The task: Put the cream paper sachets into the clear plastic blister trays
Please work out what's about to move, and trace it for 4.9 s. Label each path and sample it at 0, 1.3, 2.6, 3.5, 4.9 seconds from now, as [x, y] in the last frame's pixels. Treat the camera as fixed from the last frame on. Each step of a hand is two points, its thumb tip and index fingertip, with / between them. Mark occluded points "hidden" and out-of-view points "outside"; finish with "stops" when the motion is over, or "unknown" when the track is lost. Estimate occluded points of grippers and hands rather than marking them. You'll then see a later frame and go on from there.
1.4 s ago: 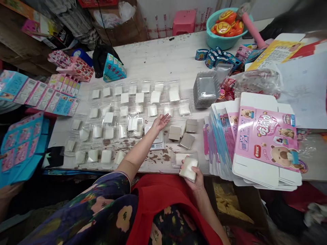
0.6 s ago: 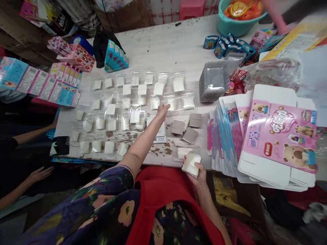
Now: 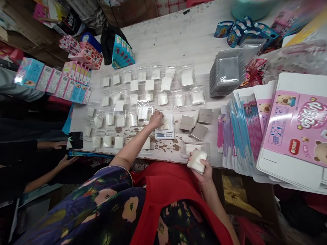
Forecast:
thick stack of cream paper sachets: [197, 161] [198, 159] [199, 154] [199, 153] [191, 155]
small bundle of cream paper sachets: [165, 124] [190, 97] stops
small bundle of cream paper sachets: hidden hidden hidden [189, 153] [164, 124]
left hand: [163, 124]/[164, 118] [191, 97]/[194, 95] [193, 153]/[194, 152] [196, 149]/[194, 147] [158, 119]/[160, 115]
right hand: [200, 160]/[197, 150] [203, 158]/[200, 147] [193, 149]/[203, 144] [192, 150]/[202, 144] [191, 152]/[192, 144]

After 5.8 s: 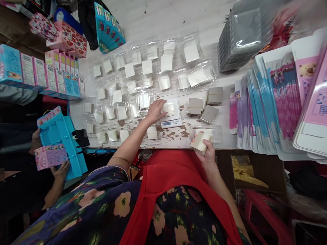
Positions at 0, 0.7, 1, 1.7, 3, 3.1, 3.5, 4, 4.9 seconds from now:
thick stack of cream paper sachets: [201, 142] [206, 145] [216, 147] [220, 146] [210, 144] [211, 141] [211, 144] [207, 143] [207, 138]
small bundle of cream paper sachets: [170, 109] [170, 109] [170, 109] [170, 109] [170, 109] [170, 109] [170, 109] [169, 109] [170, 45]
left hand: [166, 112]/[166, 101] [208, 68]/[213, 67] unknown
right hand: [203, 139]/[201, 133] [210, 141]/[208, 134] [221, 144]/[218, 137] [225, 142]/[221, 136] [213, 137]/[211, 132] [214, 138]/[211, 132] [213, 140]/[210, 134] [209, 138]/[206, 133] [210, 133]/[208, 130]

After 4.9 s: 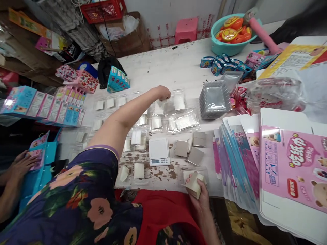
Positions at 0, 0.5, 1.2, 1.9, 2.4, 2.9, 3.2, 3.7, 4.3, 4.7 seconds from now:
thick stack of cream paper sachets: [194, 184] [194, 183] [197, 186] [197, 191] [198, 190] [198, 189] [202, 159] [205, 119] [210, 143] [205, 164]
clear plastic blister tray: hidden hidden hidden hidden hidden hidden [212, 95] [213, 94] [211, 107] [198, 139]
left hand: [160, 100]/[164, 101] [166, 99]/[172, 98] [219, 112]/[217, 109] [218, 109]/[219, 110] [216, 107]/[214, 108] [217, 109]/[217, 107] [215, 105]/[215, 107] [216, 108]/[213, 110] [189, 103]/[184, 107] [177, 143]/[175, 145]
right hand: [197, 179]/[196, 174] [196, 178]/[195, 174] [200, 182]/[198, 178] [201, 186]/[198, 181] [200, 185]/[199, 180] [200, 185]/[198, 178] [202, 157]/[204, 143] [204, 115]/[218, 106] [218, 143]/[209, 124] [213, 165]/[203, 152]

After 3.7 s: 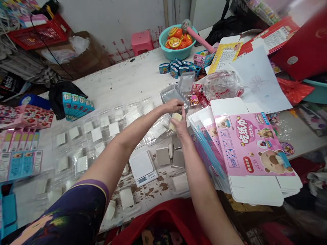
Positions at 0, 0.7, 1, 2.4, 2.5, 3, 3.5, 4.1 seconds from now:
thick stack of cream paper sachets: [175, 122] [180, 147] [183, 169] [176, 185] [179, 190] [188, 215] [194, 233] [186, 217]
clear plastic blister tray: [174, 97] [171, 112] [172, 143] [174, 170] [173, 170] [168, 187] [162, 202] [161, 203]
left hand: [181, 109]/[180, 112] [148, 115]/[147, 119] [151, 158]/[151, 159] [170, 193]/[164, 193] [164, 189]/[158, 189] [158, 191]/[154, 191] [159, 211]/[154, 210] [151, 194]/[152, 194]
right hand: [172, 119]/[182, 107] [186, 145]/[175, 129] [189, 167]/[179, 157] [177, 182]/[171, 169] [182, 187]/[175, 174] [190, 214]/[176, 185] [195, 241]/[180, 194] [181, 217]/[173, 198]

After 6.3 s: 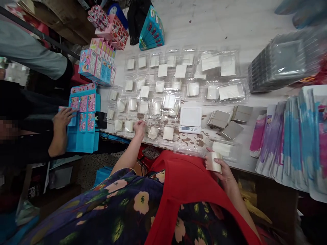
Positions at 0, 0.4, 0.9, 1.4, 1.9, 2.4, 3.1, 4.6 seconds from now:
thick stack of cream paper sachets: [214, 162] [214, 161] [219, 162] [219, 167] [215, 169] [206, 162] [205, 152] [218, 159]
clear plastic blister tray: [189, 150] [190, 148] [190, 142] [196, 147] [197, 146] [193, 146] stops
left hand: [145, 121]/[142, 121] [167, 153]/[181, 147] [176, 145]/[178, 137] [189, 142]/[187, 132] [186, 141]/[186, 141] [127, 126]/[127, 126] [198, 150]/[199, 147] [209, 154]/[207, 152]
right hand: [213, 160]/[209, 149] [215, 160]/[209, 148] [222, 162]/[213, 148] [221, 164]/[213, 151] [219, 166]/[208, 152] [209, 159]/[202, 149] [207, 151]/[208, 142] [211, 157]/[220, 147]

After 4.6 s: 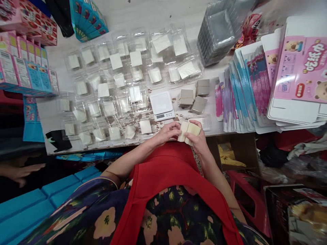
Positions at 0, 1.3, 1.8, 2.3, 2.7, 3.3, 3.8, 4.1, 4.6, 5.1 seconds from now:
thick stack of cream paper sachets: [191, 132] [192, 138] [193, 141] [191, 136] [192, 135] [190, 133] [190, 130] [189, 131] [188, 134] [190, 136]
small bundle of cream paper sachets: [182, 133] [160, 102] stops
left hand: [182, 131]/[181, 130] [170, 117]/[172, 116] [175, 140]/[175, 140] [186, 141]/[185, 137] [184, 137]/[186, 139] [185, 135]/[185, 135] [182, 129]/[180, 130] [177, 124]/[179, 125] [161, 107]/[162, 107] [155, 101]/[155, 98]
right hand: [185, 133]/[191, 122] [193, 138]/[190, 129] [194, 140]/[191, 132] [186, 137]/[190, 127] [186, 135]/[191, 124] [185, 133]/[190, 122] [188, 131]/[190, 121] [182, 131]/[188, 121] [182, 133]/[186, 125] [186, 135]/[188, 129]

